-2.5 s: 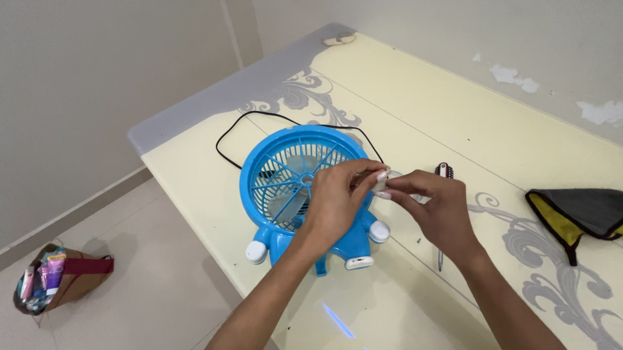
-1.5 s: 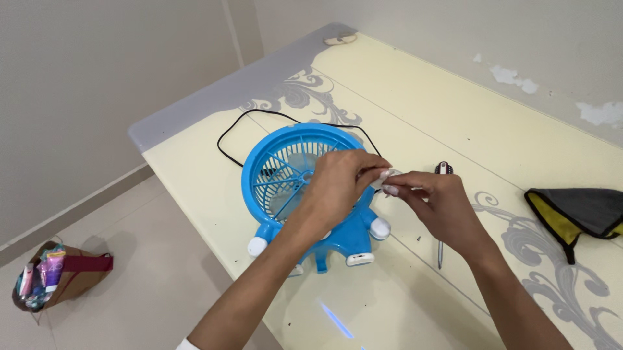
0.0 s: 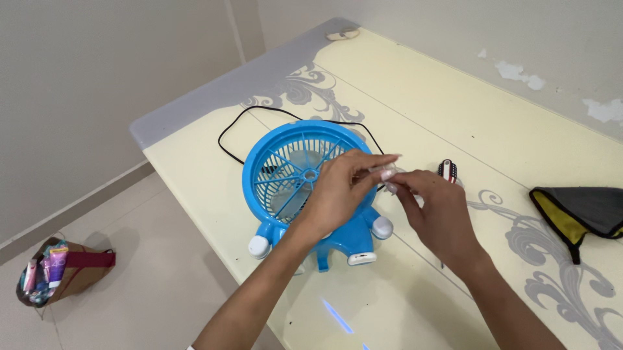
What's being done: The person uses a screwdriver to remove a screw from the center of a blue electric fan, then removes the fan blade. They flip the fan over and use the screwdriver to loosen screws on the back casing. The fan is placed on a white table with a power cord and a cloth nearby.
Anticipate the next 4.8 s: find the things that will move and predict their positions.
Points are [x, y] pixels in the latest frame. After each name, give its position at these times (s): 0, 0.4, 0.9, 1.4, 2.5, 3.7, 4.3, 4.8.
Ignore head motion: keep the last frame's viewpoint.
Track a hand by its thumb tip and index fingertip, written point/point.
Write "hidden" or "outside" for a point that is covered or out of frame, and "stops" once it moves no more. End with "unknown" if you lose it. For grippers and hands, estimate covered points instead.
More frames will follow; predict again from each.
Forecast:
blue electric fan: [306, 190] [306, 190] [306, 190] [306, 190] [306, 190] [312, 187] [327, 193] [349, 149]
small clear plastic piece: [388, 178] [400, 175] [415, 184] [432, 195] [412, 220] [412, 226] stops
left hand: [385, 174]/[395, 158] [399, 174]/[395, 162] [412, 176]/[407, 170] [425, 193]/[432, 179] [409, 229]/[412, 207] [336, 181]/[339, 159] [272, 176]/[257, 152] [284, 146]/[267, 112]
right hand: [397, 188]/[392, 175] [406, 184]/[402, 176] [428, 190]/[426, 181] [437, 206]/[435, 199] [429, 224]/[428, 220] [407, 192]/[405, 174] [373, 170]/[381, 179] [408, 148]/[420, 126]

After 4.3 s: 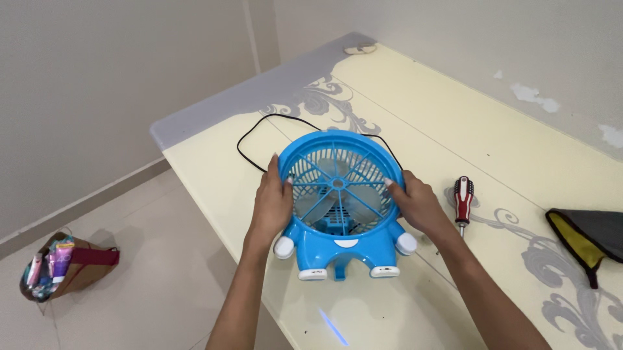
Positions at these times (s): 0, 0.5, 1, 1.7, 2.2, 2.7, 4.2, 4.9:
blue electric fan: [339, 199] [365, 157] [360, 150] [363, 148] [329, 137] [331, 147] [341, 166] [326, 165]
left hand: [287, 179]/[273, 154] [303, 150]/[289, 117] [298, 149]/[288, 122] [329, 126]/[289, 115] [309, 126]/[256, 122] [303, 164]/[274, 158] [343, 163]/[310, 137] [386, 157]/[375, 132]
right hand: [386, 179]/[393, 189] [424, 160]/[436, 139] [400, 172]/[431, 146] [408, 152]/[427, 128] [355, 178]/[353, 153] [353, 197]/[351, 147] [373, 223]/[392, 163] [409, 185]/[400, 168]

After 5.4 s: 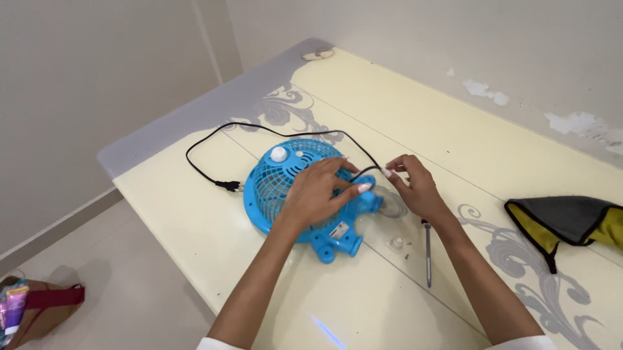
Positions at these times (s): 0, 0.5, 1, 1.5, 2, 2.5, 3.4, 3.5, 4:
blue electric fan: [300, 194] [323, 210] [317, 207] [317, 207] [324, 206] [337, 217] [341, 227] [340, 226] [337, 232]
flag-patterned screwdriver: [427, 229] [427, 229] [427, 229] [438, 205] [458, 211] stops
small clear plastic piece: [396, 243] [396, 243] [396, 243] [410, 251] hidden hidden hidden hidden hidden
black power cord with plug: [292, 135] [290, 141] [284, 140] [338, 131] [274, 111] [281, 145] stops
left hand: [364, 191]/[352, 193] [376, 231]/[361, 232] [382, 201]/[375, 197] [345, 168]/[346, 157] [283, 161]/[279, 157] [310, 169]/[303, 158] [305, 180]/[276, 148] [315, 180]/[317, 156] [353, 199]/[322, 166]
right hand: [387, 173]/[391, 169] [388, 194]/[388, 193] [412, 234]/[411, 223] [415, 249]/[417, 236] [407, 220]/[410, 207] [369, 224]/[372, 176] [395, 206]/[384, 188] [395, 209]/[385, 187] [398, 211]/[386, 192]

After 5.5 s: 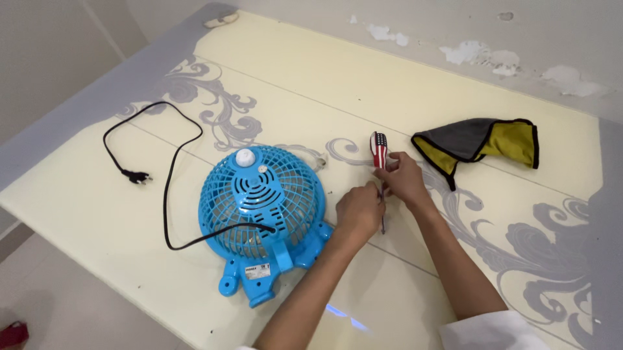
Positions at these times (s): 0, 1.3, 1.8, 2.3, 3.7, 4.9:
blue electric fan: [263, 214] [263, 214] [275, 219] [269, 212] [253, 194] [245, 195]
flag-patterned screwdriver: [380, 160] [390, 148] [363, 142] [354, 145] [320, 162] [309, 186]
left hand: [383, 205]/[375, 199] [353, 190]/[356, 192] [309, 206]/[306, 191] [301, 266]/[281, 252] [276, 213]/[276, 216] [265, 211]/[273, 220]
right hand: [376, 171]/[389, 158] [390, 156]/[385, 154] [368, 147]/[356, 143] [354, 152]/[346, 149] [324, 182]/[319, 162] [315, 211]/[309, 195]

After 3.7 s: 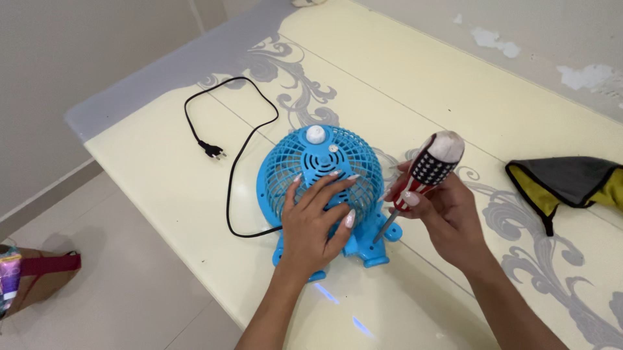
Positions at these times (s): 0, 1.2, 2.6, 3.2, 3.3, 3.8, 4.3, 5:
flag-patterned screwdriver: [424, 175] [413, 199] [411, 211] [411, 207] [412, 207] [421, 208] [426, 206] [409, 202]
left hand: [350, 217]/[347, 219] [339, 213]/[341, 223] [392, 251]/[379, 220] [385, 240]/[380, 233] [389, 239]/[381, 235] [395, 246]/[385, 236] [393, 247]/[387, 232] [398, 241]/[383, 207]
right hand: [410, 194]/[405, 170] [396, 223]/[392, 205] [394, 247]/[393, 226] [392, 241]/[391, 216] [390, 239]/[390, 212] [384, 189]/[400, 203] [440, 240]/[433, 222] [391, 212]/[421, 178]

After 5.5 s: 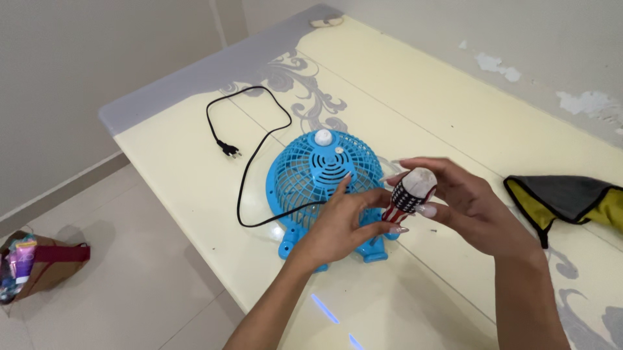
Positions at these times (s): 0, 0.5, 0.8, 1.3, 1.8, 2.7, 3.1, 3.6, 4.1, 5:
flag-patterned screwdriver: [409, 196] [415, 202] [418, 205] [418, 203] [415, 198] [422, 198] [423, 195] [419, 202] stops
left hand: [401, 233]/[396, 201] [415, 237]/[399, 186] [399, 239]/[407, 211] [414, 233]/[393, 209] [403, 227]/[402, 210] [406, 228]/[404, 201] [415, 226]/[391, 201] [405, 237]/[403, 210] [409, 246]/[414, 198] [402, 238]/[407, 218]
right hand: [421, 214]/[406, 168] [411, 221]/[410, 180] [427, 223]/[402, 185] [406, 226]/[422, 175] [429, 205]/[412, 172] [435, 211]/[416, 168] [400, 216]/[428, 175] [422, 220]/[421, 182] [417, 218]/[426, 168] [410, 229]/[400, 176]

